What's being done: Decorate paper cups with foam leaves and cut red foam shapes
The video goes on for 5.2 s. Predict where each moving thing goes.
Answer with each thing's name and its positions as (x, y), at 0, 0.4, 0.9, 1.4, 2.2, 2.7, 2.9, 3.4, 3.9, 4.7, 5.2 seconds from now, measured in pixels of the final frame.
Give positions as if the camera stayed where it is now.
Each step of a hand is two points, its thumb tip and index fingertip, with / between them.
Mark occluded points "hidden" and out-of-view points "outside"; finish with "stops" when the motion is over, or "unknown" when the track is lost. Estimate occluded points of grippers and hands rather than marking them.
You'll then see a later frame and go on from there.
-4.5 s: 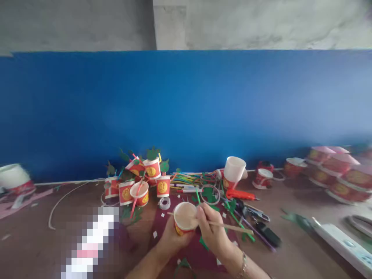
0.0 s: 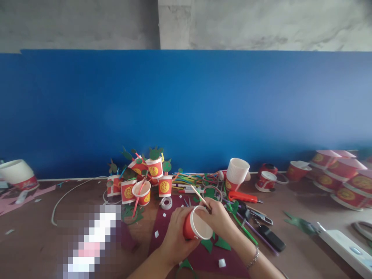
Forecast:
red paper cup with punched holes: (198, 223) (197, 223) (198, 226) (198, 225) (194, 220) (183, 208) (178, 205) (176, 203) (178, 206) stops
wooden stick: (205, 201) (205, 201) (206, 202) (206, 202) (211, 210) (212, 208) (215, 207) (209, 206) hidden hidden (231, 225)
left hand: (199, 236)/(196, 210) (199, 235)/(194, 209) (198, 238)/(196, 211) (199, 237)/(196, 211) (200, 233)/(192, 207) (186, 214)/(181, 199) (173, 200)/(182, 203) (174, 201)/(178, 199) (183, 212)/(172, 197) (189, 236)/(199, 230) (195, 240)/(205, 241)
right hand: (200, 209)/(202, 212) (199, 210)/(202, 210) (198, 215)/(200, 213) (199, 215)/(200, 212) (197, 209)/(207, 209) (199, 200)/(196, 199) (203, 195)/(200, 202) (199, 201)/(202, 216) (210, 208)/(203, 205) (213, 205)/(210, 204) (204, 216)/(202, 211)

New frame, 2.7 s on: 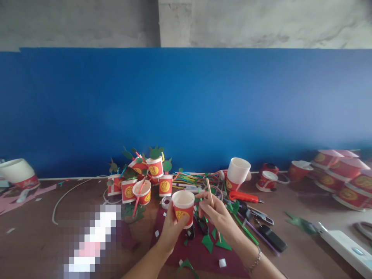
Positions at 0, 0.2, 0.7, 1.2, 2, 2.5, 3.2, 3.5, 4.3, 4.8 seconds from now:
red paper cup with punched holes: (183, 208) (179, 204) (177, 203) (179, 206) stops
wooden stick: (213, 208) (216, 207) (210, 206) hidden hidden (222, 218) stops
bunch of green straws: hidden hidden (199, 203) (199, 203) (199, 203) (199, 203) (195, 220) (200, 233) (191, 230) (192, 234)
left hand: (187, 214)/(181, 199) (173, 200)/(182, 203) (175, 201)/(179, 198) (184, 212)/(172, 196) (190, 236)/(200, 230) (195, 240)/(205, 240) (189, 228)/(195, 215) (190, 234)/(199, 225) (192, 214)/(199, 213) (197, 219)/(201, 221)
right hand: (200, 200)/(196, 199) (204, 195)/(201, 202) (200, 201)/(202, 216) (211, 208)/(204, 205) (214, 205)/(210, 204) (204, 215)/(202, 211) (203, 215)/(197, 211) (228, 200)/(230, 199) (215, 227)/(209, 231) (221, 243)/(217, 247)

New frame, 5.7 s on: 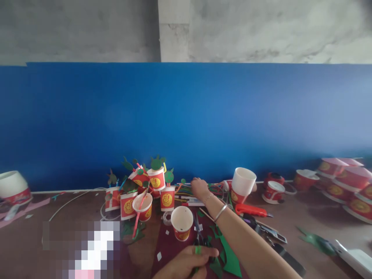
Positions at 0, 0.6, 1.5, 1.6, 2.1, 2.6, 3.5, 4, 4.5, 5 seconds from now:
bunch of green straws: (198, 254) (196, 272) (211, 266) (210, 266) (208, 261) (211, 261) (211, 268) (210, 266) (212, 269) (209, 274)
yellow straw: hidden (203, 192) (211, 209) (212, 211) (215, 205) (212, 201) stops
pale pink straw: hidden (207, 188) (211, 201) (210, 201) (219, 196) (209, 240) (217, 262) (215, 258) (217, 263) outside
left hand: (207, 253)/(219, 255) (207, 244)/(210, 244) (221, 230)/(220, 239) (218, 228)/(220, 235) (208, 222)/(214, 225) (207, 222)/(214, 231) (218, 233)/(218, 240) (217, 232)/(220, 236) (219, 233)/(221, 239) (224, 243)/(214, 249)
right hand: (187, 185)/(188, 180) (204, 191)/(206, 198) (209, 208)/(215, 215) (209, 206)/(213, 215) (220, 198)/(221, 188) (217, 239)/(202, 246) (213, 227)/(210, 227) (215, 225)/(210, 222) (213, 229)/(211, 229) (210, 236)/(206, 235)

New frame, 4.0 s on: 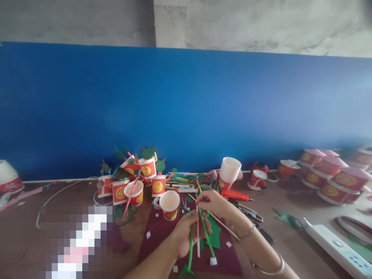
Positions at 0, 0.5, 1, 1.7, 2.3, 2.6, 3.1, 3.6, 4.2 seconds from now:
bunch of green straws: (194, 240) (194, 242) (191, 245) (194, 238) (194, 235) (194, 234) (193, 236) (194, 230) (193, 229)
pale pink straw: (198, 234) (200, 238) (195, 251) (196, 222) (195, 218) hidden hidden hidden hidden
left hand: (201, 213)/(204, 216) (203, 213)/(204, 218) (206, 220)/(198, 226) (204, 214)/(206, 222) (202, 212)/(204, 217) (200, 210)/(201, 217) (203, 212)/(204, 220) (201, 212)/(202, 217) (200, 210)/(200, 216)
right hand: (201, 207)/(197, 205) (199, 210)/(197, 211) (195, 216)/(192, 215) (198, 211)/(197, 211) (199, 208)/(196, 210) (199, 207)/(194, 210) (195, 209)/(194, 212) (197, 197)/(194, 203) (202, 208)/(190, 201)

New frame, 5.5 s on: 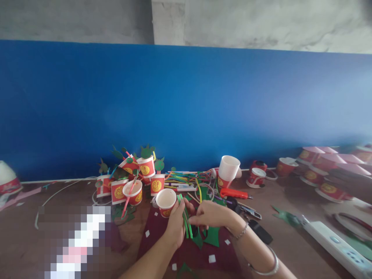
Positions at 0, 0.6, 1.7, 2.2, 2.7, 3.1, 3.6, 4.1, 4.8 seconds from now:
red paper cup with punched holes: (166, 202) (166, 202) (150, 210) (150, 213) stops
bunch of green straws: (185, 217) (186, 220) hidden hidden hidden (182, 216) (184, 204) (181, 208) (179, 214)
small white tape roll: (155, 201) (155, 201) hidden hidden (166, 201) (195, 188) (193, 197) (191, 199) (190, 199)
right hand: (190, 220)/(201, 232) (206, 225)/(208, 234) (161, 215)/(159, 214) (169, 203)/(162, 201) (168, 202)/(168, 206) (198, 187)/(194, 187) (194, 197)/(191, 203) (193, 200)/(194, 207) (195, 202)/(194, 207)

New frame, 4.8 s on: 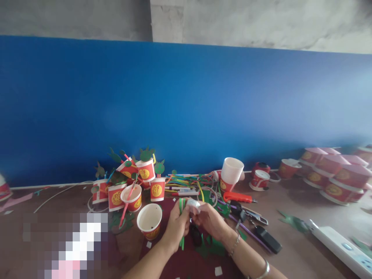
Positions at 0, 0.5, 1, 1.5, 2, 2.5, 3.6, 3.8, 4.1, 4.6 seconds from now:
bunch of green straws: (182, 222) (183, 222) (185, 213) (182, 222) (183, 212) (181, 221) stops

